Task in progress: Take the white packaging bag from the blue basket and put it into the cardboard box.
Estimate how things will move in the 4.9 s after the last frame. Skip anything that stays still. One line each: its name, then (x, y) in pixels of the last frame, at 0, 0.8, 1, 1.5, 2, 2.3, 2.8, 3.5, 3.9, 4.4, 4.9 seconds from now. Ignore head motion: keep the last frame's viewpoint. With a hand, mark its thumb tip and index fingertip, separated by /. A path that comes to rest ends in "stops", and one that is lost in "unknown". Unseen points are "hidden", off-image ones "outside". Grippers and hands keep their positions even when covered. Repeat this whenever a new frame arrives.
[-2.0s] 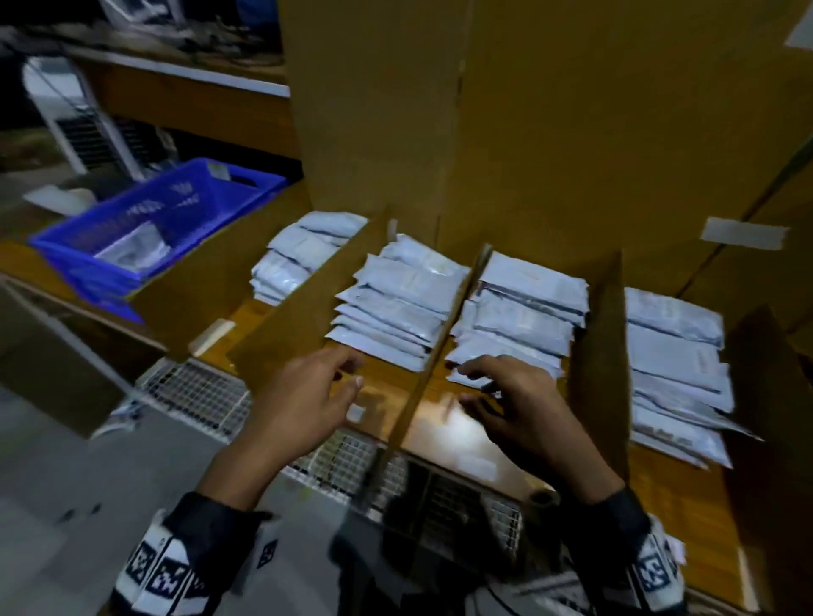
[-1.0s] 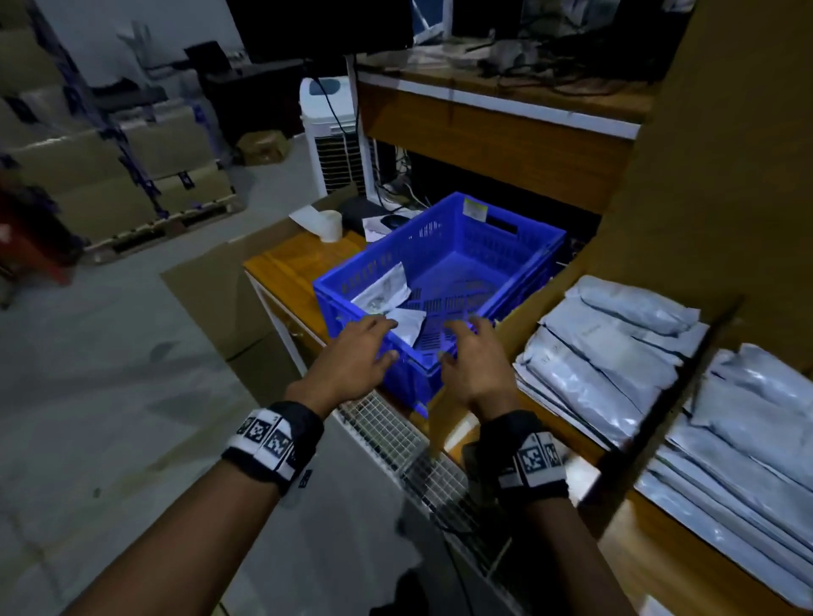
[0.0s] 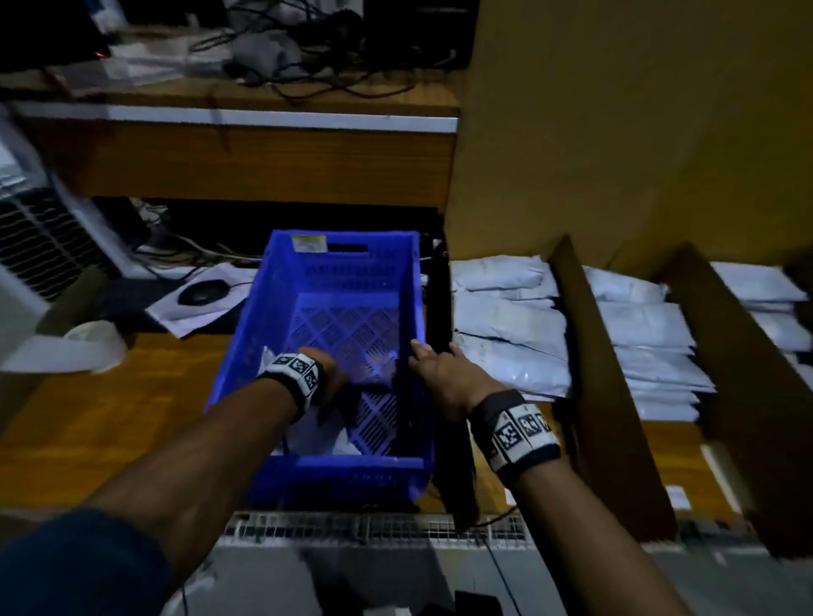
plain white packaging bag: (320, 429) (343, 328) (362, 311) (392, 237) (419, 231) (395, 329) (379, 310) (409, 314) (410, 331) (424, 325) (445, 285)
white packaging bag with black stripe: (268, 363) (268, 363) (268, 363) (268, 363) (268, 363) (268, 363) (268, 363) (268, 363) (268, 363) (291, 407) (348, 276)
left hand: (326, 410)/(343, 396) (323, 321)/(307, 315) (319, 306)/(313, 303) (329, 287)/(324, 274) (326, 309)/(325, 329) (299, 292)/(313, 314) (335, 247)/(284, 197) (302, 296)/(301, 296) (291, 354)/(289, 338) (297, 352)/(296, 342) (318, 233)/(316, 222)
right hand: (425, 397)/(411, 353) (359, 336)/(364, 312) (413, 299)/(402, 299) (522, 245)/(444, 301) (493, 233)/(397, 316) (401, 300)/(379, 293) (400, 293)/(375, 271) (413, 324)/(402, 298) (416, 339)/(405, 310) (429, 335)/(420, 307) (457, 302)/(441, 281)

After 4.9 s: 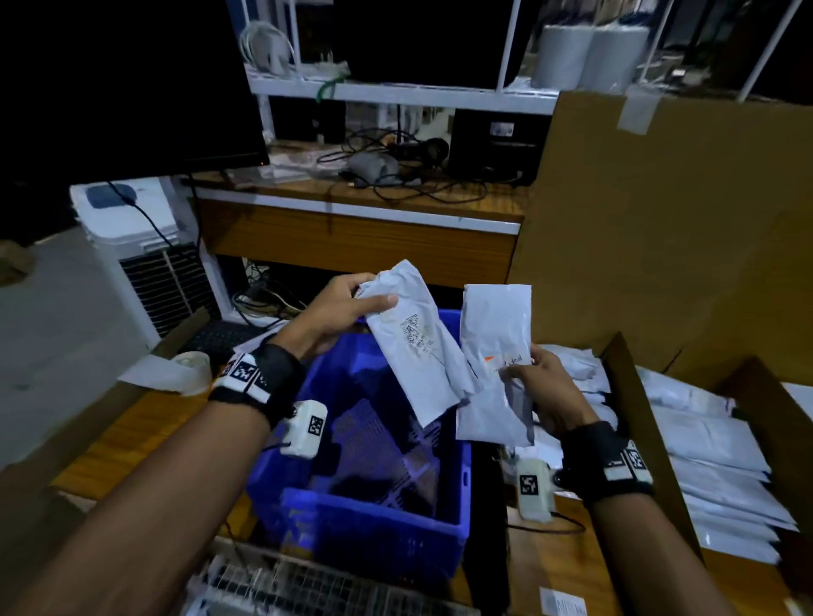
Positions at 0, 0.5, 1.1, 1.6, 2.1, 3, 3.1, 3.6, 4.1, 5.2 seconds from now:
plain white packaging bag: (497, 362) (506, 374) (556, 398) (654, 489) (680, 551) outside outside outside outside outside
white packaging bag with black stripe: (415, 340) (515, 412) outside outside outside hidden hidden hidden outside outside
left hand: (397, 303)/(395, 294) (441, 303)/(435, 290) (489, 281)/(477, 275) (565, 460)/(586, 451) (640, 482)/(616, 425) (791, 537)/(787, 507) outside outside outside outside
right hand: (506, 377)/(493, 357) (486, 374)/(481, 349) (572, 377)/(556, 370) (722, 379)/(632, 367) (661, 452)/(667, 417) outside outside outside outside outside

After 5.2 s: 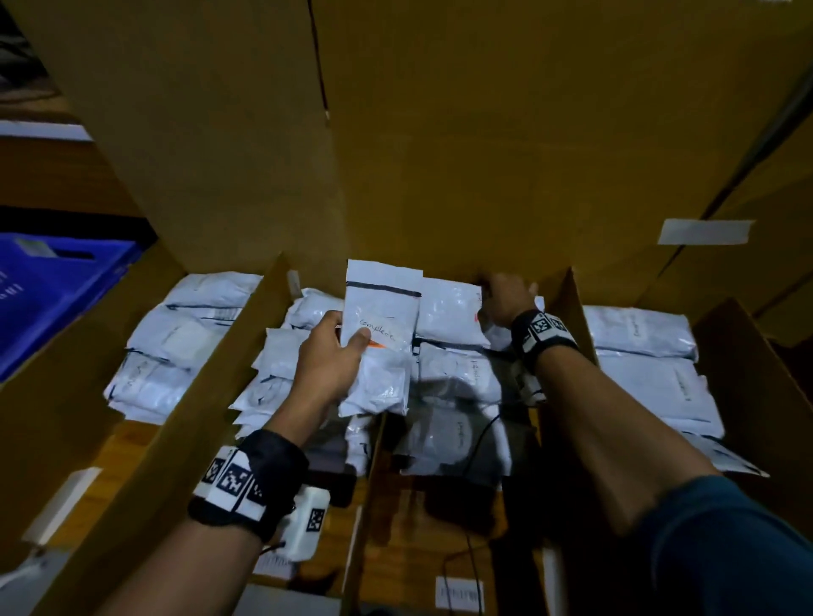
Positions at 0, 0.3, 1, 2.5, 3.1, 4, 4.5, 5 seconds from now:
plain white packaging bag: (460, 314) (462, 326) (481, 319) stops
white packaging bag with black stripe: (379, 337) (378, 341) (384, 336) (458, 375) (464, 377) (458, 383) stops
left hand: (363, 326)/(360, 317) (363, 330)/(357, 321) (369, 327)/(364, 319) (409, 401)/(399, 343) (408, 396)/(404, 339) (411, 407)/(404, 356) (411, 411)/(399, 357) (388, 428)/(381, 388)
right hand: (490, 306)/(479, 288) (464, 325)/(479, 310) (470, 335)/(460, 300) (486, 409)/(460, 352) (476, 421)/(449, 362) (466, 358)/(474, 332) (473, 344)/(470, 317) (463, 394)/(461, 377)

